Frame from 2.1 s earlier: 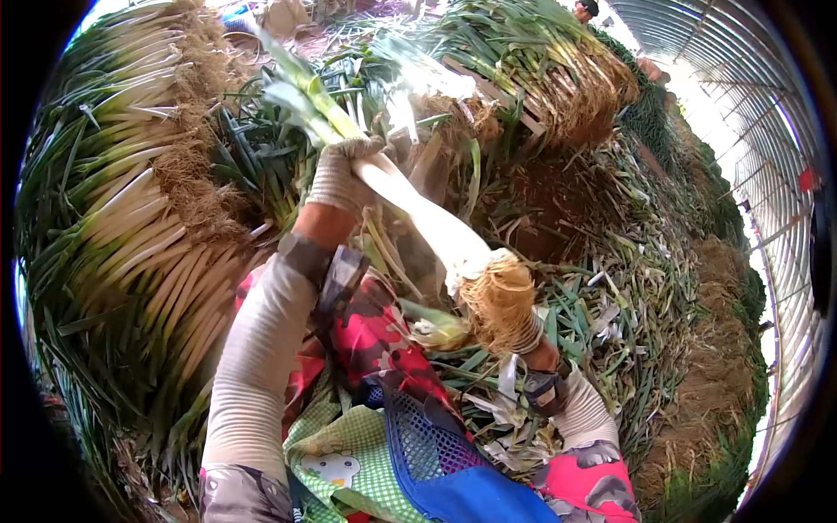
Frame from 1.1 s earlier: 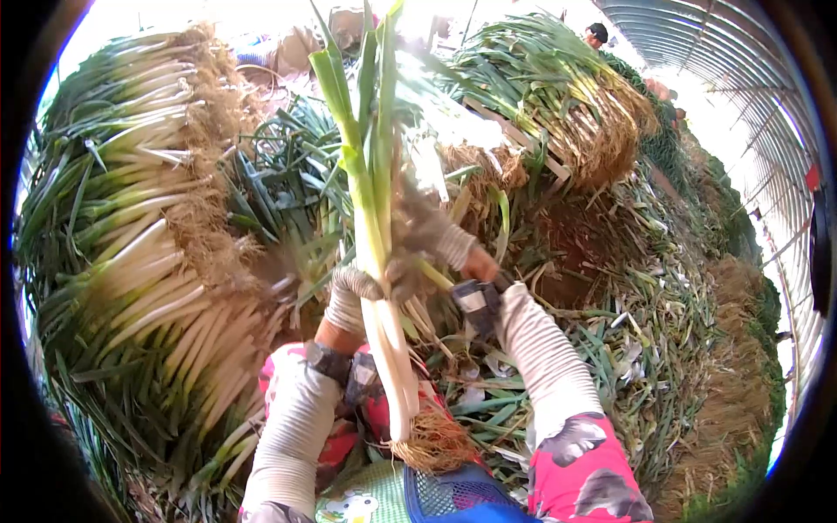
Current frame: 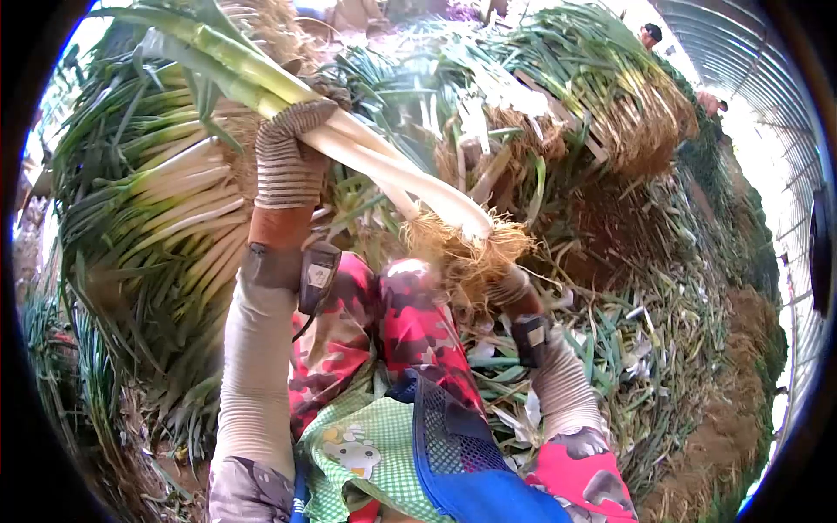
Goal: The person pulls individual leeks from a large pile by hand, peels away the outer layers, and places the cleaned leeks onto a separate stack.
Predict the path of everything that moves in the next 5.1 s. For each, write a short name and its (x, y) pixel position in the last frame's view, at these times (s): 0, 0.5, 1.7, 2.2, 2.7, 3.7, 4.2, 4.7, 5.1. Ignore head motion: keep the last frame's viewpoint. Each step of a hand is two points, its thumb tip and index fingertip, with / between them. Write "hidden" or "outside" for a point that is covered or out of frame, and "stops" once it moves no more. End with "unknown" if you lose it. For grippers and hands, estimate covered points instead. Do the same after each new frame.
bunch of leeks with roots: (333, 133) (136, 311) (245, 379) hidden hidden hidden hidden hidden hidden
small bunch of leeks: hidden hidden (450, 219) (373, 183) (427, 148) (383, 170) (428, 202) (385, 194) (342, 170)
left hand: (321, 104)/(317, 86) (125, 303)/(106, 283) (248, 412)/(251, 411) (404, 191)/(414, 192) (449, 174)/(449, 170) (406, 168)/(406, 161) (431, 182)/(433, 182) (389, 171)/(401, 168) (348, 157)/(348, 154)
right hand: (479, 266)/(470, 245) (490, 284)/(490, 282) (470, 253)/(473, 246) (425, 235)/(428, 222) (517, 286)/(532, 256) (460, 272)/(469, 260) (464, 263)/(473, 241) (543, 348)/(544, 339) (417, 226)/(425, 198)

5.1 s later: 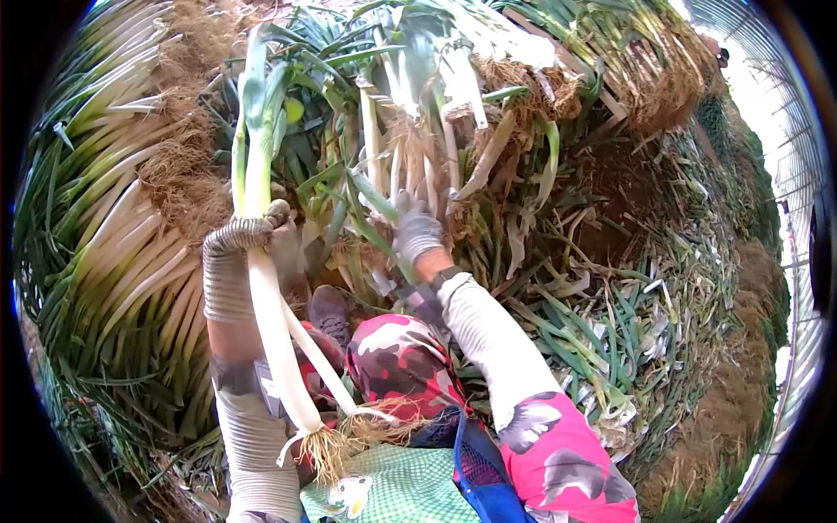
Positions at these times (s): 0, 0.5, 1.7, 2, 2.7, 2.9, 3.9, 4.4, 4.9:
small bunch of leeks: (259, 248) (230, 227) (435, 247) (447, 252) (374, 373) outside (230, 411) (219, 438) (219, 438)
bunch of thick leeks: hidden hidden hidden hidden hidden hidden (413, 156) (413, 156) (401, 124)
left hand: (260, 229)/(265, 212) (263, 213)/(253, 164) (420, 212)/(437, 195) (433, 218)/(447, 198) (330, 308)/(356, 248) (198, 407)/(205, 343) (242, 414)/(227, 402) (188, 480)/(173, 478) outside
right hand: (401, 236)/(406, 196) (539, 334)/(546, 320) (480, 319)/(483, 276) (514, 385)/(531, 360) (478, 417)/(461, 391) (576, 383)/(569, 371) (505, 332)/(505, 311) (384, 181)/(391, 166) (431, 189)/(439, 172)

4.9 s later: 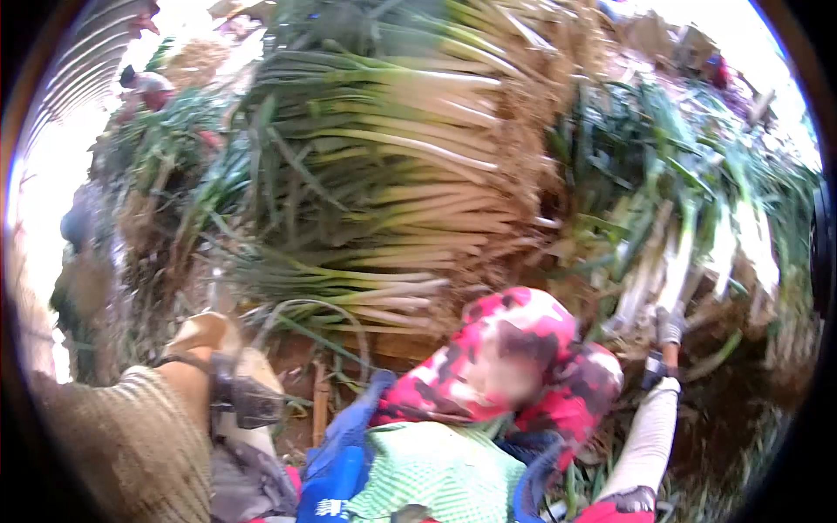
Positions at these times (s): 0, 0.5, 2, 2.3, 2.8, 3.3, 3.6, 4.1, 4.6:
bunch of thick leeks: (683, 248) (685, 318) (677, 304) (675, 301) (705, 351) (692, 361) (682, 355) (698, 307) (680, 247)
left hand: (598, 419)/(642, 407) outside unknown
right hand: (662, 304)/(671, 299) (668, 385)/(649, 378) (655, 384)/(648, 380) (655, 379)/(649, 377) (664, 403)/(658, 403) (646, 461)/(643, 463) (644, 464)/(645, 465) (637, 430)/(640, 410) (609, 477)/(615, 470)

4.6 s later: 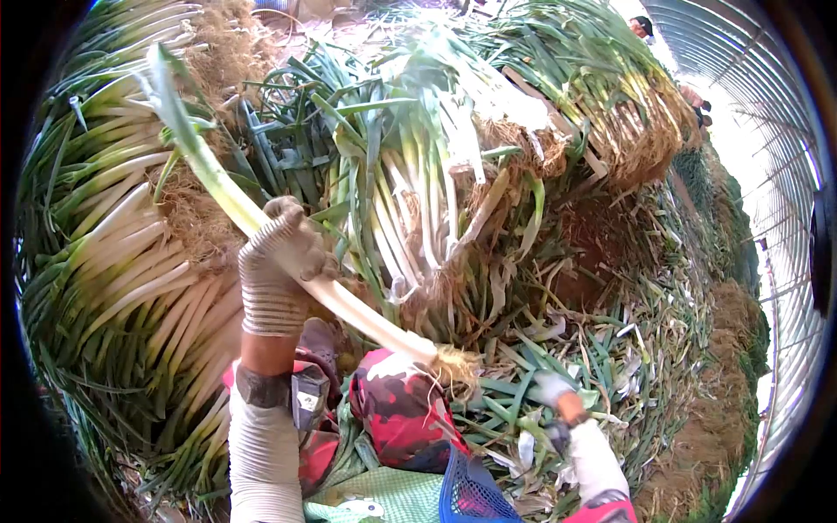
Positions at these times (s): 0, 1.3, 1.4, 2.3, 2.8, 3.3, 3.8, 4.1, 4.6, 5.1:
bunch of thick leeks: (288, 255) (418, 302) (426, 302) (421, 294) (397, 288) (246, 435) (124, 434) (202, 426) hidden hidden
bunch of slender leeks: hidden hidden hidden hidden hidden hidden hidden hidden (384, 203) (363, 236)
left hand: (289, 209)/(290, 204) (422, 273)/(427, 261) (422, 273)/(426, 256) (408, 256)/(418, 243) (397, 268)/(403, 259) (290, 466)/(248, 378) (115, 432)/(101, 408) (202, 421)/(198, 412) (200, 290)/(210, 266) (366, 203)/(374, 214)
right hand: (534, 389)/(535, 378) (502, 405)/(499, 344) (511, 407)/(504, 353) (470, 393)/(459, 355) (532, 432)/(553, 401) (570, 418)/(569, 408) (525, 390)/(530, 378) (473, 340)/(476, 321) (394, 271)/(405, 260) (465, 346)/(464, 337)

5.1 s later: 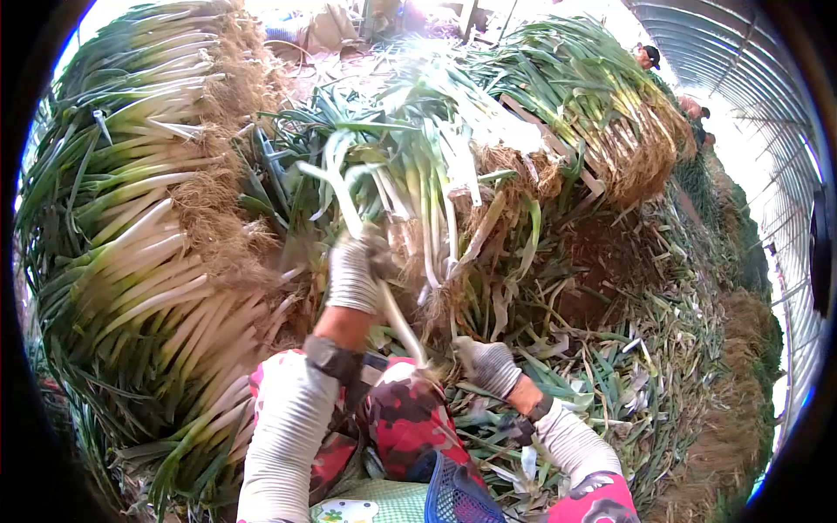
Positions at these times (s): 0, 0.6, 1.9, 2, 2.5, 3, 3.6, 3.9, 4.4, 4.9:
bunch of slender leeks: (364, 248) (364, 213) (356, 248) (306, 225) (334, 218) (413, 267) (293, 223) (306, 215) (314, 235) (377, 291)
left hand: (367, 220)/(373, 230) (386, 222)/(380, 216) (353, 204)/(358, 207) (306, 184)/(316, 191) (359, 214)/(346, 193) (420, 257)/(426, 252) (307, 223)/(314, 207) (333, 227)/(327, 211) (338, 242)/(337, 228) (393, 285)/(396, 280)
right hand: (461, 354)/(459, 345) (428, 270)/(442, 254) (461, 379)/(447, 359) (503, 395)/(501, 381) (417, 259)/(438, 245) (456, 359)/(460, 334) (538, 396)/(538, 389) (400, 221)/(408, 199) (409, 227)/(412, 218) (503, 331)/(500, 319)

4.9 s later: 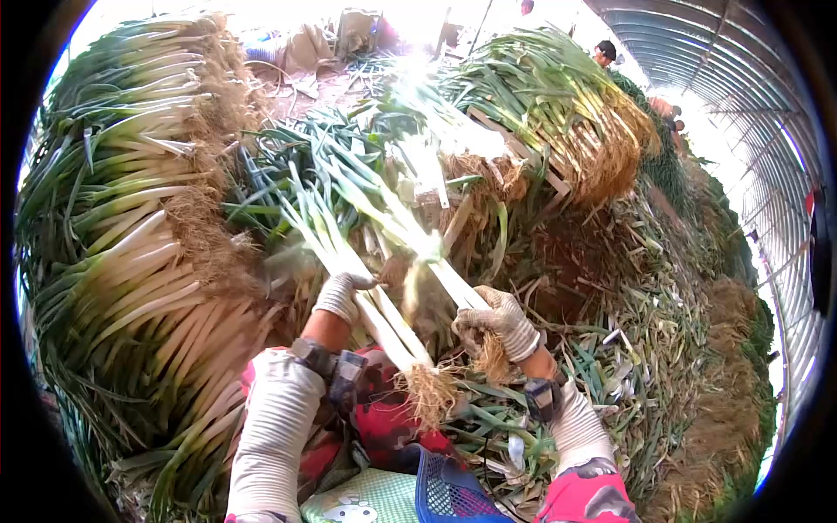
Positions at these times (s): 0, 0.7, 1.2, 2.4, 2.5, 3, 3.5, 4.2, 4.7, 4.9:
bunch of slender leeks: (356, 281) (375, 281) (293, 340) (178, 414) (178, 401) stops
single leek with roots: hidden hidden hidden (342, 240) (342, 240) (379, 214) (390, 251) (395, 275) (328, 241) (328, 227)
left hand: (370, 278)/(372, 274) (383, 260)/(385, 262) (286, 286)/(301, 259) (163, 408)/(164, 408) (159, 362)/(160, 361) (353, 249)/(353, 242) (386, 266)/(384, 259) (423, 271)/(414, 265) (343, 237)/(341, 230) (349, 239)/(343, 232)
right hand: (469, 308)/(466, 300) (470, 387)/(465, 363) (545, 444)/(555, 431) (432, 290)/(429, 280) (406, 252)/(407, 243) (387, 248)/(395, 237) (422, 297)/(433, 291) (484, 384)/(485, 382) (454, 313)/(452, 302) (408, 239)/(418, 223)

